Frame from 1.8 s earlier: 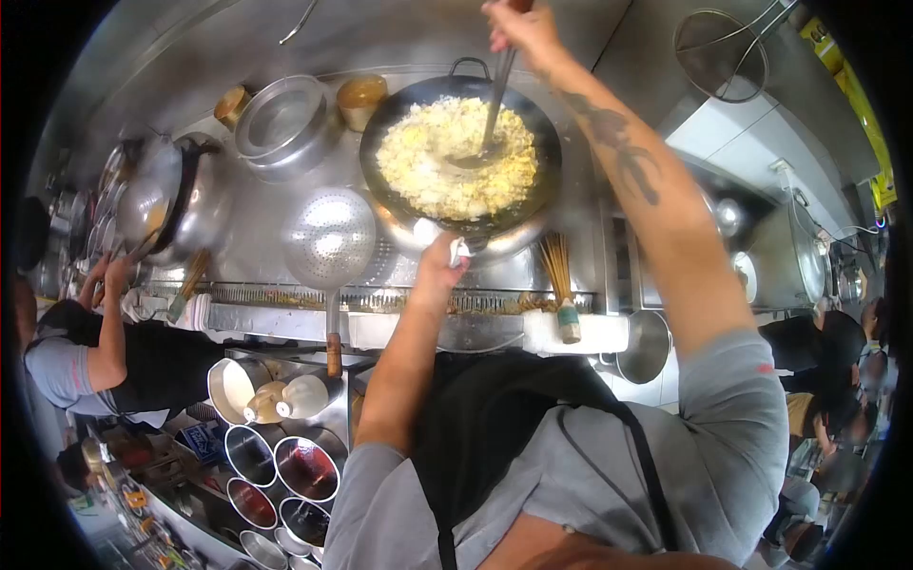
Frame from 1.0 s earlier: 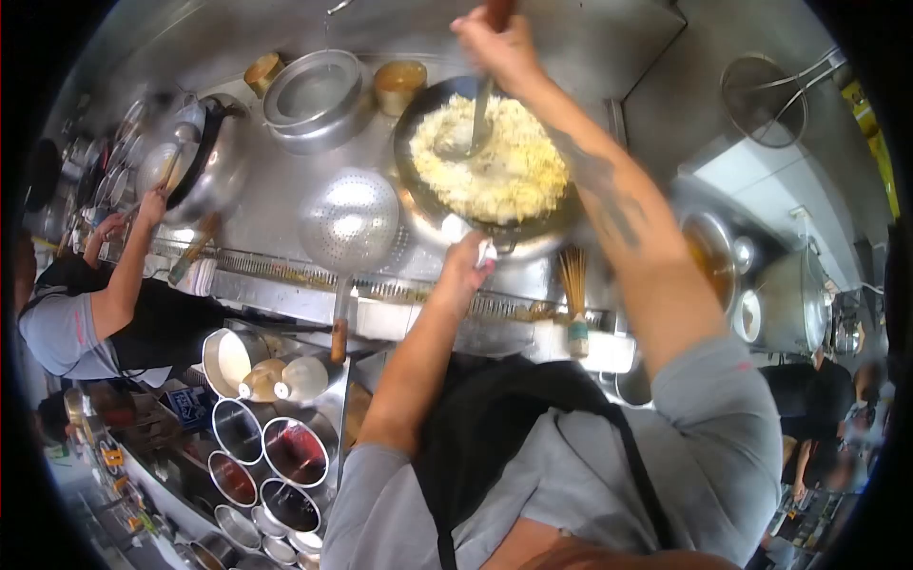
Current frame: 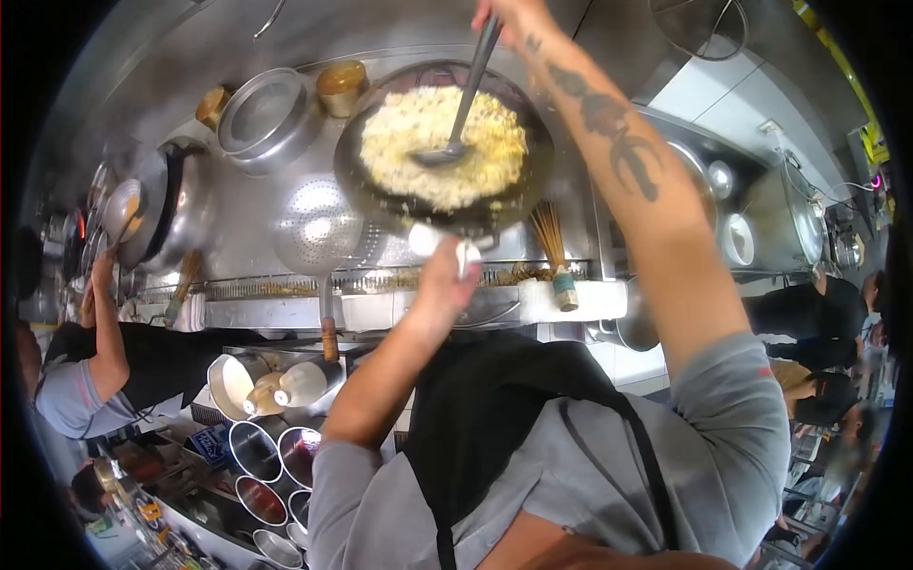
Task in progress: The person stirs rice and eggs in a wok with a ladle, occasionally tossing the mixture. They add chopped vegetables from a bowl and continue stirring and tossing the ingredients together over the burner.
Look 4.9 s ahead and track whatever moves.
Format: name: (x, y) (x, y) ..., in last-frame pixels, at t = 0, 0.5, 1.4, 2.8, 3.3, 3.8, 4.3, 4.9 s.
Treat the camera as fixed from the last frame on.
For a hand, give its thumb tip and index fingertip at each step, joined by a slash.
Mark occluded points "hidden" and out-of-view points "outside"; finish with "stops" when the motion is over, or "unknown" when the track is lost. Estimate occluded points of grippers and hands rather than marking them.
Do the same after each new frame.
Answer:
black wok with egg fried rice: (444, 158) (448, 157) (436, 129) (439, 128) (439, 132) (447, 176) (447, 157) (437, 134)
metal ladle with wooden handle: (471, 88) (479, 89) (463, 58) (490, 53) (475, 104) (498, 83) (501, 113) (494, 65)
white cloth: (444, 247) (435, 255) (427, 211) (425, 212) (426, 212) (444, 299) (442, 271) (427, 213)
left hand: (452, 235)/(461, 233) (449, 264)/(454, 261) (440, 205)/(440, 206) (438, 203)/(440, 204) (431, 206)/(434, 206) (457, 291)/(461, 282) (458, 272)/(458, 263) (439, 203)/(440, 204)
right hand: outside outside outside/(486, 6) outside (457, 53)/(472, 63) outside (503, 36)/(514, 47) outside

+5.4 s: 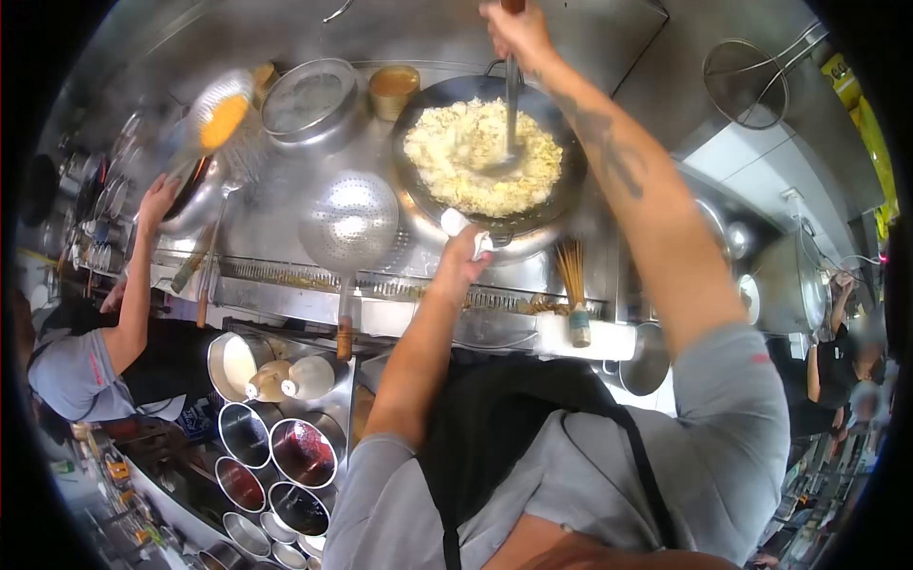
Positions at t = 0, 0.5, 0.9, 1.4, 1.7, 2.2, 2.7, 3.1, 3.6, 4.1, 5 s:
black wok with egg fried rice: (486, 155) (485, 154) (493, 153) (491, 153) (497, 193) (495, 194) (492, 156) (486, 149) (489, 146) (497, 183) (491, 187)
metal ladle with wooden handle: (512, 94) (499, 114) (552, 94) (542, 132) (553, 123) (566, 142) (597, 138) (523, 120) (564, 97) (554, 127) (589, 134)
white cloth: (466, 231) (468, 231) (468, 231) (468, 232) (473, 263) (482, 284) (459, 236) (462, 228) (462, 229) (470, 252) (458, 274)
left hand: (479, 225)/(479, 227) (482, 226)/(481, 229) (485, 223)/(485, 226) (477, 227)/(480, 229) (485, 252)/(491, 251) (479, 257)/(488, 259) (472, 230)/(474, 233) (477, 222)/(476, 223) (478, 225)/(477, 226) (484, 243)/(488, 244) (462, 264)/(469, 264)
right hand: (483, 3)/(497, 20) (468, 49)/(478, 56) (549, 31)/(558, 41) (536, 62)/(548, 80) outside/(602, 13) outside/(618, 7) (694, 12)/(692, 36) (528, 57)/(529, 69) (586, 20)/(593, 34) (608, 7)/(607, 22) (677, 24)/(679, 42)

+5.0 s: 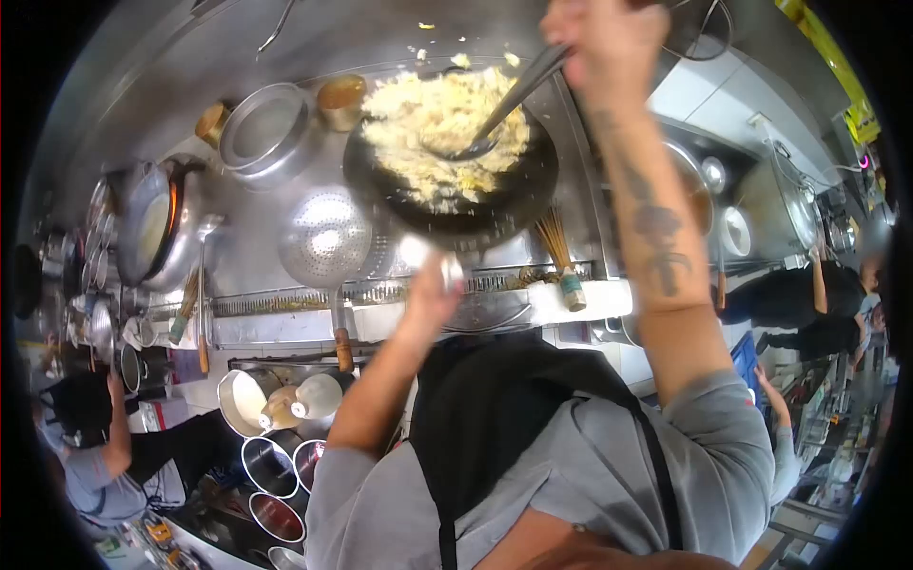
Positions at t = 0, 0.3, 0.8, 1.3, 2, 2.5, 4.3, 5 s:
black wok with egg fried rice: (451, 171) (432, 135) (423, 130) (429, 128) (445, 128) (454, 132) (423, 134) (419, 128)
metal ladle with wooden handle: (519, 91) (514, 51) (428, 85) (464, 76) (484, 101) (480, 83) (466, 97) (432, 93)
white cloth: (437, 262) (433, 219) stops
left hand: (438, 252)/(445, 250) (444, 211)/(443, 214) (447, 216)/(446, 219) stops
right hand: outside outside (398, 28)/(409, 36) outside/(459, 4) (465, 52)/(473, 62) (446, 0)/(464, 17) (475, 27)/(485, 30) (415, 17)/(426, 31)

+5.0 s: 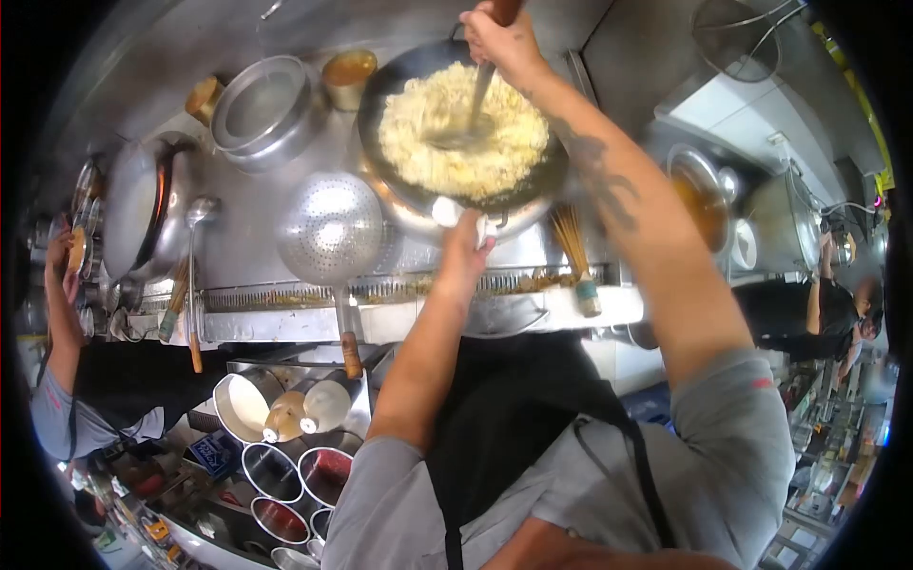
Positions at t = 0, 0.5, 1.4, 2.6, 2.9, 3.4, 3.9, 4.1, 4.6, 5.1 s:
black wok with egg fried rice: (462, 125) (466, 127) (468, 125) (473, 127) (483, 182) (475, 135) (470, 130) stops
metal ladle with wooden handle: (482, 85) (535, 87) (603, 109) (548, 84) (558, 107) (582, 135) (549, 107) (532, 53) (509, 92) (602, 94)
white cloth: (461, 219) (464, 218) (458, 219) (468, 218) (491, 281) (458, 232) (436, 366) (413, 429) (431, 432) (454, 436)
left hand: (474, 213)/(476, 216) (477, 207)/(477, 210) (473, 212)/(472, 213) (485, 210)/(484, 211) (502, 253)/(512, 255) (470, 228)/(474, 227) (457, 366)/(446, 355) (435, 433)/(415, 425) (451, 462)/(453, 459) (429, 424)/(452, 413)
right hand: outside/(484, 10) outside/(509, 14) (603, 28)/(614, 52) (524, 1)/(539, 18) outside (592, 32)/(599, 49) (569, 5)/(569, 25) outside (476, 23)/(483, 31) (602, 9)/(605, 23)

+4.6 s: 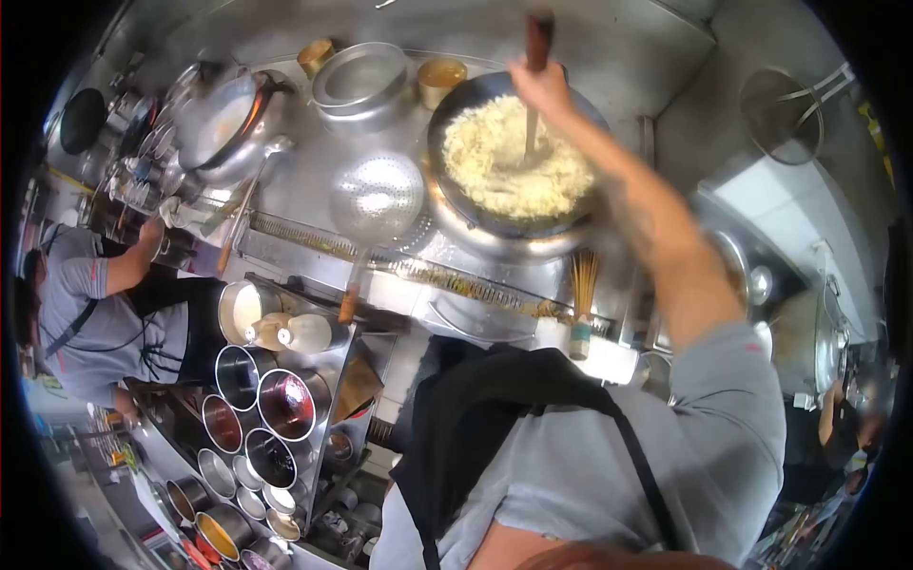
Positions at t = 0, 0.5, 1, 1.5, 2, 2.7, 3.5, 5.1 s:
black wok with egg fried rice: (516, 154) (516, 154) (516, 154) (519, 151) (521, 150) (528, 169) (522, 175) (520, 193)
metal ladle with wooden handle: (532, 114) (618, 135) (579, 160) (548, 205) (588, 192) (577, 221) (623, 196) (580, 229)
white cloth: (386, 399) (401, 406) (484, 232) (476, 222) (477, 220) (479, 260) (476, 255) (483, 306)
left hand: (394, 440)/(398, 442) (383, 382)/(409, 385) (466, 207)/(491, 219) (492, 213)/(490, 214) (492, 216)/(491, 216) (490, 274)/(495, 263) (488, 252)/(493, 252) (494, 299)/(502, 300)
right hand: (515, 53)/(523, 61) (629, 58)/(631, 71) (591, 140)/(591, 144) (569, 246)/(557, 242) (607, 257)/(616, 236) (624, 280)/(626, 257) (669, 282)/(674, 256) (613, 285)/(612, 261)

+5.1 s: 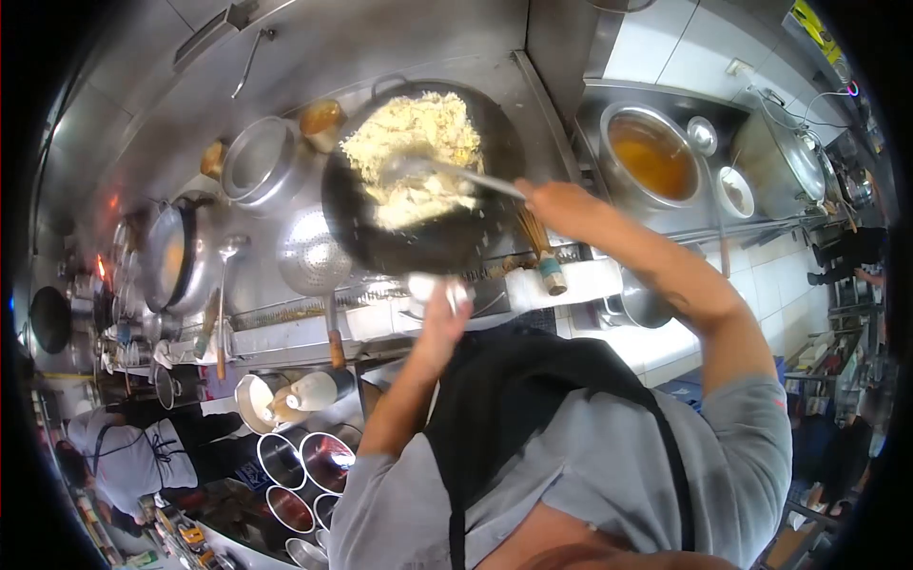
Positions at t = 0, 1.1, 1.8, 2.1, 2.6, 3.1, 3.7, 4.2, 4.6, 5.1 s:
black wok with egg fried rice: (422, 178) (413, 156) (405, 147) (414, 173) (424, 158) (423, 191) (410, 174) (410, 152) (403, 146) (407, 174)
metal ladle with wooden handle: (474, 177) (479, 128) (443, 172) (474, 179) (475, 167) (472, 196) (471, 198) (478, 98) (456, 94) (463, 171)
white cloth: (439, 291) (412, 243) (405, 222) (423, 248) (434, 254) (436, 312) (412, 253) (406, 238) (407, 223) (425, 246)
left hand: (446, 279)/(453, 276) (416, 229)/(421, 229) (415, 211)/(416, 210) (418, 227)/(426, 227) (439, 252)/(441, 248) (444, 286)/(448, 282) (417, 232)/(422, 235) (419, 231)/(420, 231) (416, 212)/(414, 215) (424, 226)/(430, 226)
right hand: (531, 207)/(520, 187) (559, 171)/(552, 140) (505, 194)/(499, 181) (552, 187)/(544, 179) (536, 198)/(524, 181) (544, 220)/(534, 202) (568, 220)/(552, 195) (578, 149)/(569, 122) (486, 126)/(492, 122) (539, 190)/(527, 172)

